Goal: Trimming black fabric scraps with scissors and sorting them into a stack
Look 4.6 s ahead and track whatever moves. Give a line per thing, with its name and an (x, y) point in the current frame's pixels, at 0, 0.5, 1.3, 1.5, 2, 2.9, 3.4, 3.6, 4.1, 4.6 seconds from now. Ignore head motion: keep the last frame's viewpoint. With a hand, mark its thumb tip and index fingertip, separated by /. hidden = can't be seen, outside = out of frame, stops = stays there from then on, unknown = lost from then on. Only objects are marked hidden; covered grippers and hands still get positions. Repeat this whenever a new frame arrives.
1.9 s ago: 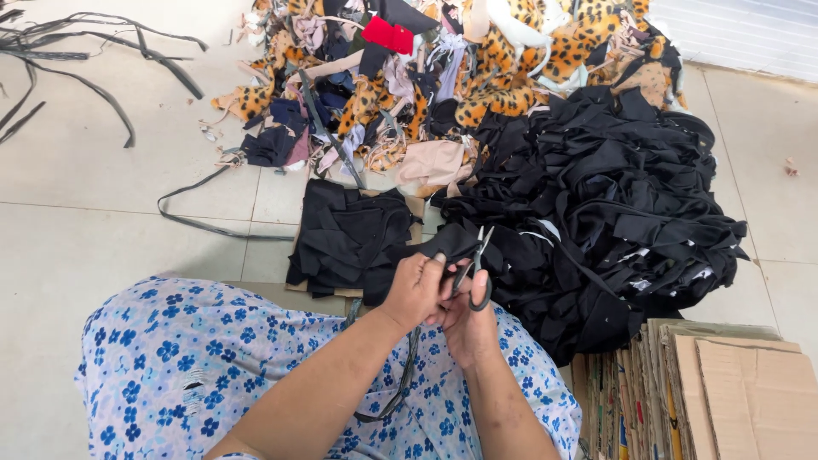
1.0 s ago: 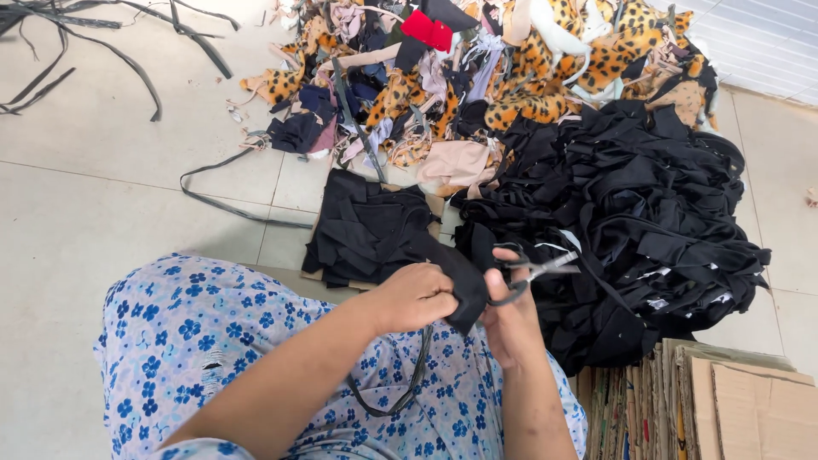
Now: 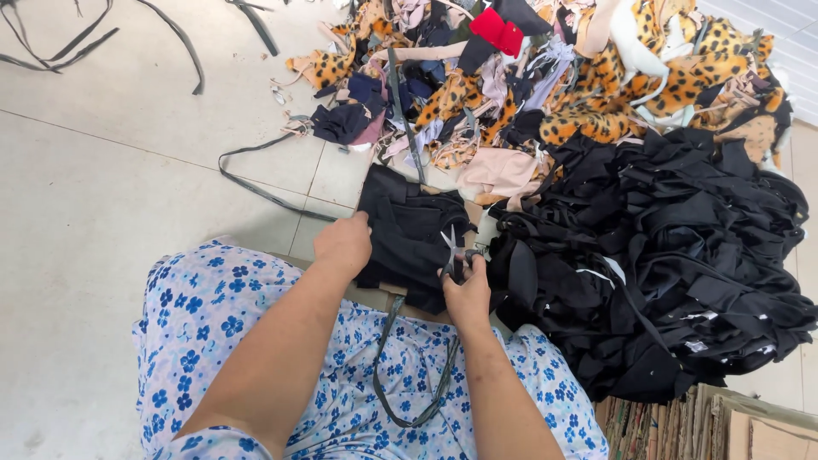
black-handled scissors: (455, 254) (443, 259) (746, 304) (663, 310) (656, 319) (538, 309) (496, 349) (476, 347) (455, 348) (453, 338)
wide tapered black fabric scrap: hidden hidden (584, 300) (586, 295) (546, 302) (462, 320) (449, 292) (440, 308) (434, 290) (433, 291)
left hand: (367, 231)/(362, 224) (404, 265)/(402, 247) (509, 289)/(519, 283) (555, 297)/(584, 258) (548, 295)/(536, 284) (486, 296)/(483, 321) (468, 299)/(460, 282) (451, 288)/(432, 292) (435, 299)/(424, 279) (446, 312)/(436, 284)
right hand: (442, 272)/(457, 259) (424, 275)/(442, 258) (700, 288)/(700, 295) (612, 312)/(620, 302) (605, 318)/(611, 319) (542, 322)/(498, 331) (486, 358)/(476, 378) (468, 357)/(463, 380) (447, 359)/(442, 385) (450, 349)/(439, 368)

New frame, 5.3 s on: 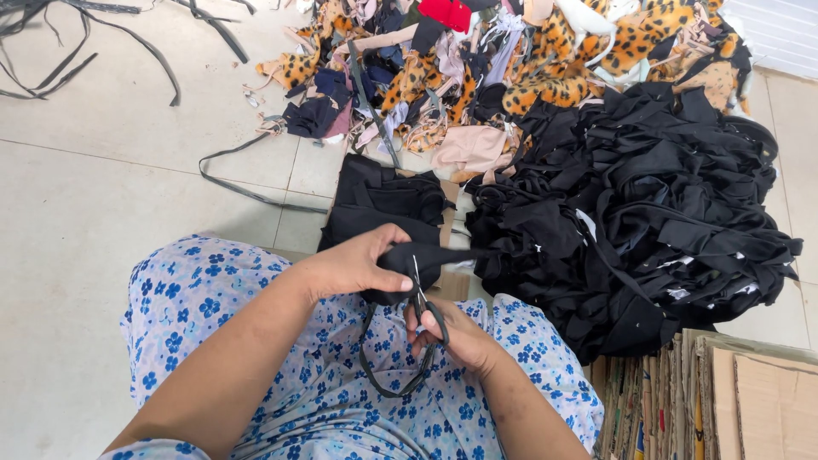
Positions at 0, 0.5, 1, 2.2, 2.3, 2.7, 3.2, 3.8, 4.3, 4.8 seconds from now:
black-handled scissors: (422, 300) (423, 297) (426, 293) (446, 286) (453, 292) (490, 278) (509, 273) (561, 273) (617, 290) (476, 242)
wide tapered black fabric scrap: (401, 262) (398, 272) (401, 273) (423, 285) (432, 287) (467, 287) (485, 283) (493, 279) (481, 235) (441, 265)
left hand: (413, 285)/(414, 251) (415, 274)/(411, 269) (417, 275)/(416, 271) (437, 265)/(437, 266) (448, 271)/(443, 274) (492, 258)/(490, 264) (514, 254)/(516, 252) (503, 257)/(505, 260) (474, 208)/(484, 218) (440, 253)/(446, 245)
right hand: (416, 312)/(408, 327) (416, 306)/(408, 322) (417, 303)/(409, 320) (442, 302)/(436, 325) (451, 305)/(433, 324) (492, 287)/(469, 311) (512, 285)/(484, 309) (553, 276)/(521, 290) (571, 279)/(613, 268) (447, 249)/(468, 242)

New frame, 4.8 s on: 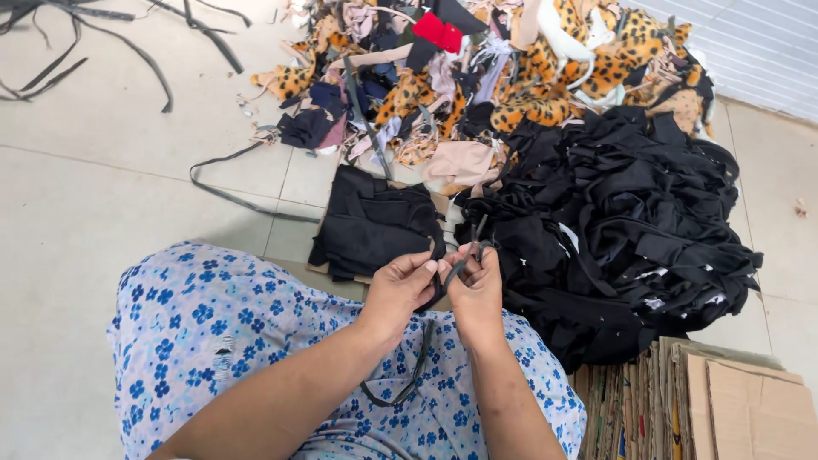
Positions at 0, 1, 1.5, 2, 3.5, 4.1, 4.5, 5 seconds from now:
black-handled scissors: (469, 253) (465, 203) (424, 192) (396, 211) (421, 214) (440, 223) (411, 220) (585, 248)
wide tapered black fabric scrap: (435, 275) (353, 196) (363, 205) (361, 221) (386, 211) stops
left hand: (435, 262)/(440, 256) (280, 184)/(282, 180) (341, 182)/(350, 181) (345, 195)/(353, 191) (387, 240)/(388, 207) (386, 234)/(371, 193) (384, 250)/(382, 209) (488, 268)/(500, 249)
right hand: (441, 259)/(461, 253) (440, 205)/(460, 205) (397, 190)/(404, 186) (369, 218)/(388, 211) (388, 221)/(415, 223) (418, 218)/(444, 216) (391, 225)/(411, 219) (563, 241)/(575, 237)

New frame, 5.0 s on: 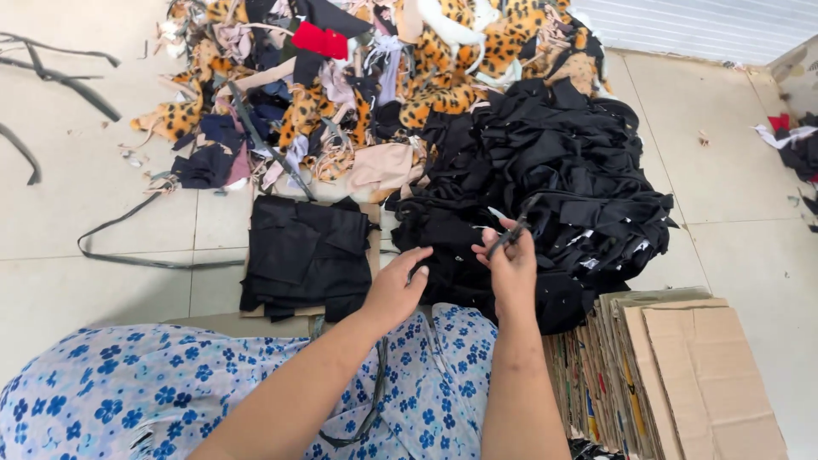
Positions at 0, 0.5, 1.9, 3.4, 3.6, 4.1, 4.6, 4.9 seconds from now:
black-handled scissors: (511, 231) (568, 244) (561, 233) (443, 272) (446, 256) (434, 262) (464, 273) (434, 236)
short black fabric strip: hidden (472, 248) (483, 238) (399, 212) (417, 229) (402, 227) (409, 301) (386, 279)
left hand: (425, 272)/(434, 249) (439, 229)/(442, 253) (449, 249)/(455, 242) (410, 198)/(426, 188) (403, 213)/(421, 202) (387, 212)/(411, 212) (429, 317)/(429, 347) (389, 320)/(372, 331)
right hand: (488, 230)/(501, 222) (544, 237)/(555, 229) (537, 230)/(535, 233) (448, 271)/(420, 311) (453, 255)/(417, 287) (430, 266)/(418, 293) (432, 286)/(430, 267) (405, 250)/(422, 232)

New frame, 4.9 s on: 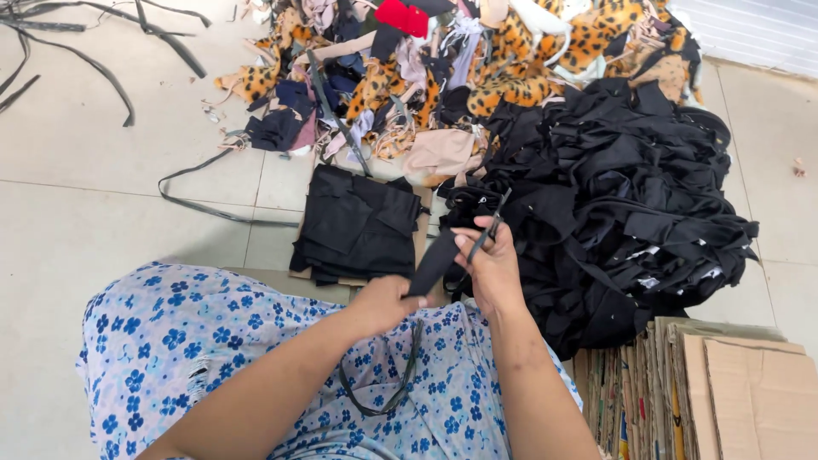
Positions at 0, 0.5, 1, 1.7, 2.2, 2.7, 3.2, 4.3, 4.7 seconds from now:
black-handled scissors: (488, 227) (429, 186) (400, 217) (624, 246) (602, 249) (502, 273) (510, 240) (507, 244) (494, 271)
short black fabric strip: (435, 263) (404, 239) (394, 249) hidden hidden hidden hidden hidden hidden
narrow black fabric scrap: hidden hidden hidden (531, 246) (518, 262) (475, 210) (470, 218) (440, 237) (387, 229)
left hand: (430, 303)/(411, 312) (398, 259)/(389, 252) (395, 261)/(380, 221) (501, 246)/(515, 250) (514, 248)/(516, 253) (434, 195)/(445, 210) (431, 201)/(440, 218) (411, 222)/(421, 244) (347, 203)/(385, 209)
right hand: (457, 238)/(476, 223) (418, 199)/(433, 183) (390, 232)/(408, 211) (588, 242)/(599, 229) (560, 254)/(569, 232) (497, 282)/(477, 309) (507, 245)/(489, 274) (503, 247)/(485, 280) (484, 272)/(472, 305)

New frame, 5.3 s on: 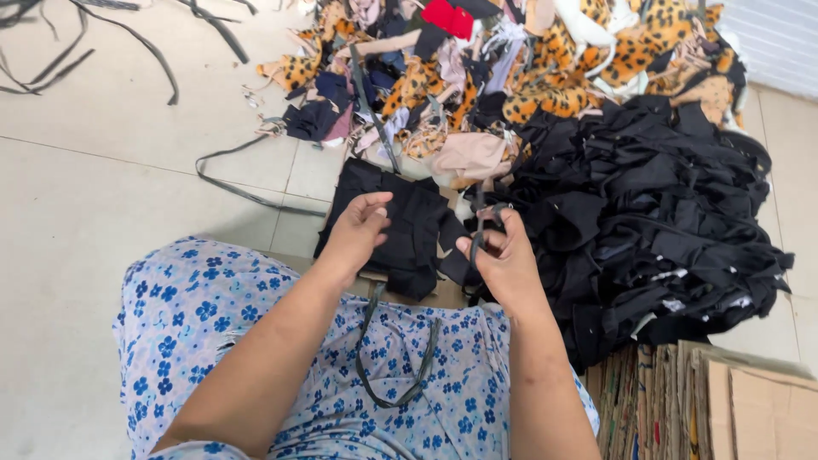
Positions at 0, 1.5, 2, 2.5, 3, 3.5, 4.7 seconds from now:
black-handled scissors: (481, 227) (430, 232) (620, 270) (650, 307) (664, 262) (499, 267) (492, 266)
narrow black fabric scrap: (415, 240) (396, 252) hidden hidden hidden hidden hidden
curved black fabric strip: hidden hidden hidden (554, 264) (543, 257) (456, 188) (473, 260)
left hand: (382, 212)/(390, 198) (375, 244)/(373, 241) (556, 278)/(563, 263) (543, 274)/(555, 270) (544, 223)/(540, 243) (420, 183)/(453, 181) (488, 241)/(484, 247)
right hand: (460, 239)/(477, 218) (411, 248)/(426, 226) (591, 263)/(602, 259) (616, 301)/(625, 299) (624, 258)/(630, 250) (514, 272)/(465, 302) (505, 283)/(461, 302)

